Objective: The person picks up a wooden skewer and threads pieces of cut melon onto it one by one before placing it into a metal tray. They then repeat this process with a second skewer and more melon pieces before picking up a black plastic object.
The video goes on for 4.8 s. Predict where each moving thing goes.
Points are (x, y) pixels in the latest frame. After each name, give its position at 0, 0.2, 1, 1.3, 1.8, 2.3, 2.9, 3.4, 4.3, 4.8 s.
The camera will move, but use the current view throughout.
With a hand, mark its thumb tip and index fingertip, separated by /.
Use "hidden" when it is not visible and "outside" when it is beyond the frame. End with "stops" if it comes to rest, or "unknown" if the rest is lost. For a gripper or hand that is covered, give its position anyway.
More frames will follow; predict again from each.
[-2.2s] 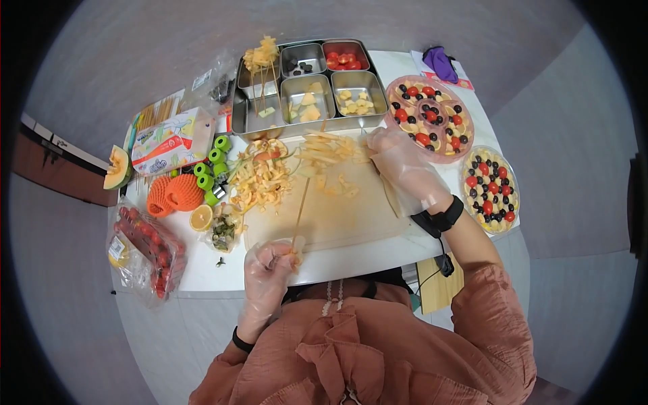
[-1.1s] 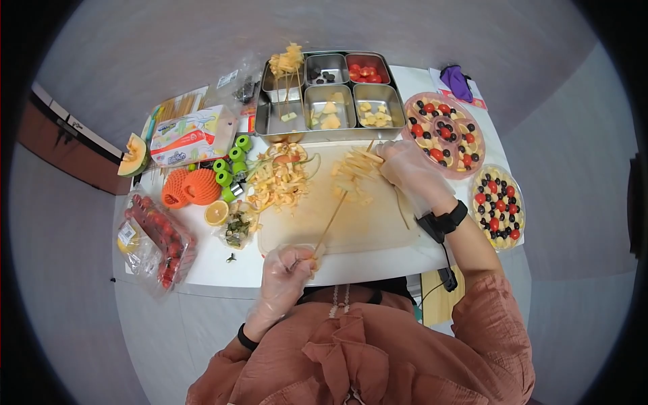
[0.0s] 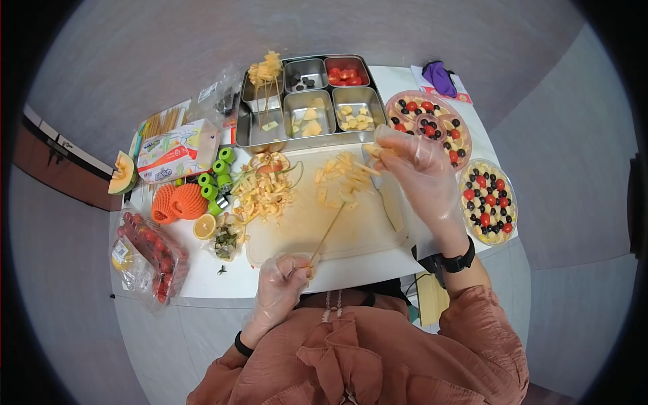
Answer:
wooden skewer with melon slices: (339, 211) (340, 211) (339, 212) (338, 213) (337, 210) (320, 207) (321, 206) (329, 204) (339, 209) (340, 211)
melon slice: (374, 151) (374, 151) (376, 167) (379, 167) (374, 171) hidden hidden hidden hidden hidden
melon slice: hidden hidden hidden hidden hidden hidden (359, 176) (371, 156) (370, 150) (370, 159)
left hand: (306, 270)/(307, 269) (305, 271)/(306, 268) (305, 271)/(304, 270) (301, 269)/(300, 268) (300, 270)/(299, 269) (294, 269)/(291, 265) (293, 269)/(291, 265) (295, 268)/(294, 266) (303, 270)/(301, 269) (302, 270)/(301, 270)
right hand: (386, 157)/(378, 142) (384, 160)/(380, 144) (389, 172)/(377, 150) (390, 170)/(380, 153) (385, 173)/(377, 159) (374, 177)/(373, 177) (364, 177)/(365, 170) (374, 165)/(370, 161) (378, 162)/(372, 150) (378, 169)/(371, 156)

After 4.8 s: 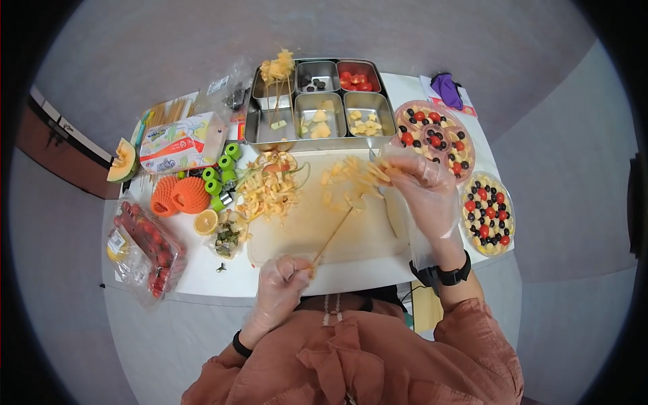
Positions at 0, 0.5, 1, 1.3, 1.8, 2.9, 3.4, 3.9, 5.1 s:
wooden skewer with melon slices: (347, 215) (349, 218) (296, 210) (296, 205) (298, 204) (314, 213) (320, 218) (328, 214) (333, 219)
melon slice: (384, 165) (383, 175) (326, 143) (324, 143) (323, 143) (344, 160) hidden hidden hidden
melon slice: hidden hidden hidden hidden (359, 163) (364, 169) (359, 167) (371, 158) (375, 163)
left hand: (306, 272)/(305, 272) (308, 275)/(310, 273) (280, 262)/(281, 257) (279, 262)/(279, 257) (279, 262)/(279, 255) (287, 270)/(289, 265) (290, 272)/(293, 266) (293, 273)/(294, 270) (298, 275)/(300, 272)
right hand: (391, 176)/(385, 163) (397, 184)/(392, 170) (389, 166)/(383, 156) (367, 168)/(359, 155) (367, 163)/(356, 153) (373, 170)/(366, 166) (367, 172)/(361, 170) (383, 158)/(375, 155) (386, 173)/(385, 163)

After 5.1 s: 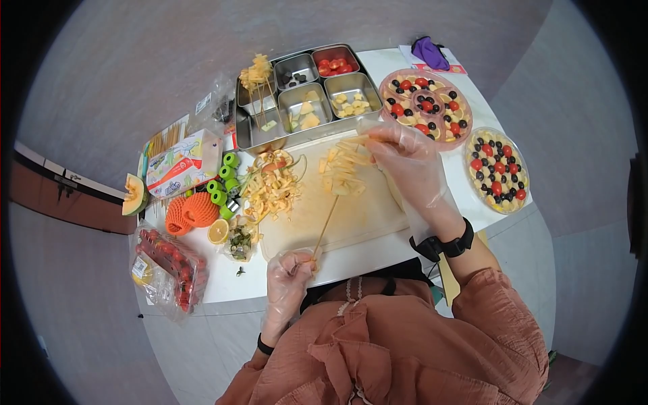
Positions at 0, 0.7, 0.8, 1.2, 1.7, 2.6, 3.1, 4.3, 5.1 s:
wooden skewer with melon slices: (334, 204) (336, 202) (336, 202) (336, 203) (336, 203) (283, 191) (239, 120) (255, 99) (253, 97)
melon slice: (357, 140) (359, 140) (359, 141) (357, 148) (351, 148) (271, 116) (226, 65) hidden hidden
left hand: (311, 265)/(312, 262) (311, 264)/(313, 261) (311, 264)/(313, 261) (311, 264)/(313, 262) (312, 264)/(313, 260) (292, 249)/(296, 242) (249, 150)/(252, 155) (260, 130)/(257, 128) (219, 161)/(222, 162)
right hand: (370, 147)/(368, 137) (373, 147)/(370, 138) (373, 148)/(370, 138) (371, 152)/(372, 143) (369, 157)/(366, 146) (368, 215)/(365, 209) (367, 216)/(365, 211) (367, 216)/(365, 211) (371, 211)/(365, 209)

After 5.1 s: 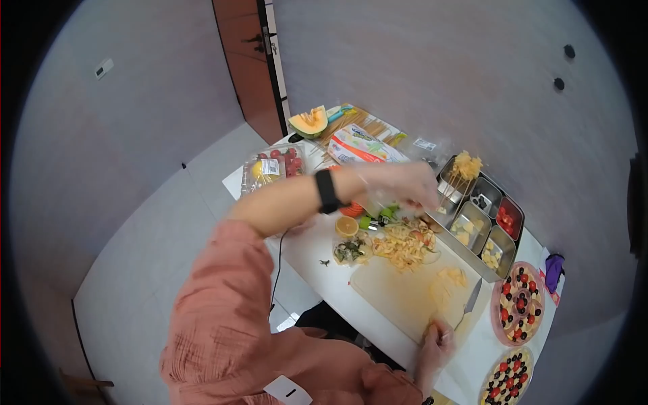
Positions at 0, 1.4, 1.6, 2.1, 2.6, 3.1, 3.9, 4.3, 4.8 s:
wooden skewer: hidden hidden hidden (364, 100) (474, 263) (437, 335) (415, 307) (393, 290) (389, 279)
left hand: (423, 205)/(421, 206) (325, 147)/(326, 147) (325, 142)/(327, 140) (340, 125)/(338, 130) (412, 306)/(411, 308) (388, 357)/(388, 357) (371, 340)/(375, 341) (358, 323)/(361, 325) (349, 313)/(352, 314)
right hand: (435, 327)/(434, 322) (435, 328)/(438, 322) (435, 328)/(436, 322) (436, 327)/(435, 326) (436, 327)/(439, 324) (431, 348)/(436, 337) (471, 303)/(471, 294) (458, 276)/(455, 273) (456, 272)/(457, 270)

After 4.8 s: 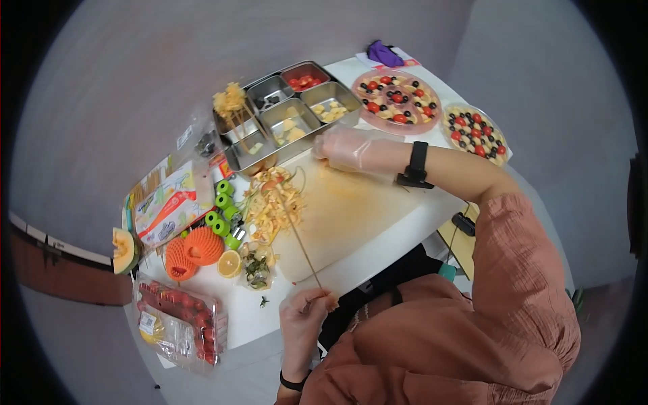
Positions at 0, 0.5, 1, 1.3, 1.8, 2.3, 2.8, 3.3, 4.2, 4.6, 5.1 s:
wooden skewer: (300, 241) (333, 242) (367, 205) (394, 195) (401, 196) (386, 216) (377, 214) (377, 213) (382, 209) (384, 206) (367, 201)
melon slice: hidden (343, 163) (408, 160) (421, 134) (425, 131) (400, 151) (388, 148) (385, 145) (386, 154) (384, 166) (364, 181)
left hand: (326, 299)/(329, 295) (363, 295)/(365, 293) (388, 260)/(391, 257) (395, 243)/(399, 239) (396, 256)/(400, 250) (384, 282)/(387, 278) (376, 277)/(376, 273) (374, 275)/(374, 270) (381, 268)/(384, 263) (385, 264)/(387, 261) (372, 263)/(374, 259)
right hand: (326, 158)/(325, 155) (357, 161)/(345, 162) (418, 166)/(404, 159) (427, 144)/(417, 136) (432, 137)/(421, 127) (409, 156)/(399, 145) (398, 155)/(389, 144) (393, 153)/(387, 141) (398, 161)/(395, 148) (398, 171)/(394, 159) (394, 164)/(387, 147)

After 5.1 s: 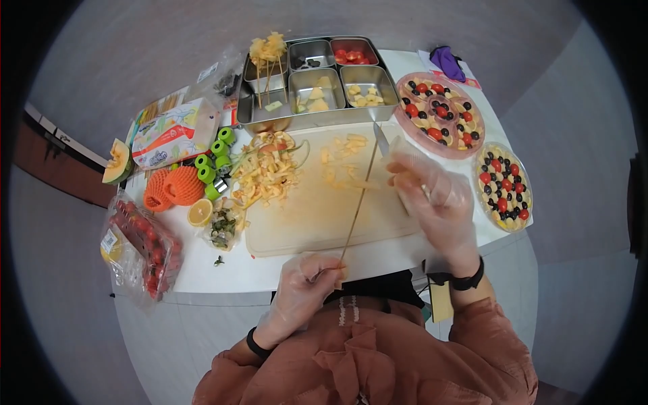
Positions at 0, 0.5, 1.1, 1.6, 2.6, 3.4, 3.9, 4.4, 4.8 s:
wooden skewer: (358, 208) (324, 204) (326, 208) (334, 211) (344, 210) (344, 211) (347, 210) stops
melon slice: (364, 185) (327, 185) (327, 190) (335, 193) (348, 190) stops
melon slice: hidden hidden hidden (336, 136) (363, 133) (361, 138) (364, 143) (367, 161) (358, 180)
left hand: (335, 273)/(339, 270) (313, 276)/(318, 269) (313, 278)/(318, 270) (321, 279)/(325, 273) (326, 277)/(332, 270) (328, 277)/(333, 272) (330, 278)/(333, 275) stops
right hand: (400, 184)/(397, 162) (343, 154)/(333, 147) (345, 147)/(338, 146) (351, 144)/(344, 142) (378, 130)/(367, 122) (375, 142)/(371, 127) (381, 147)/(383, 135) (380, 167)/(381, 160) (376, 185)/(373, 176)

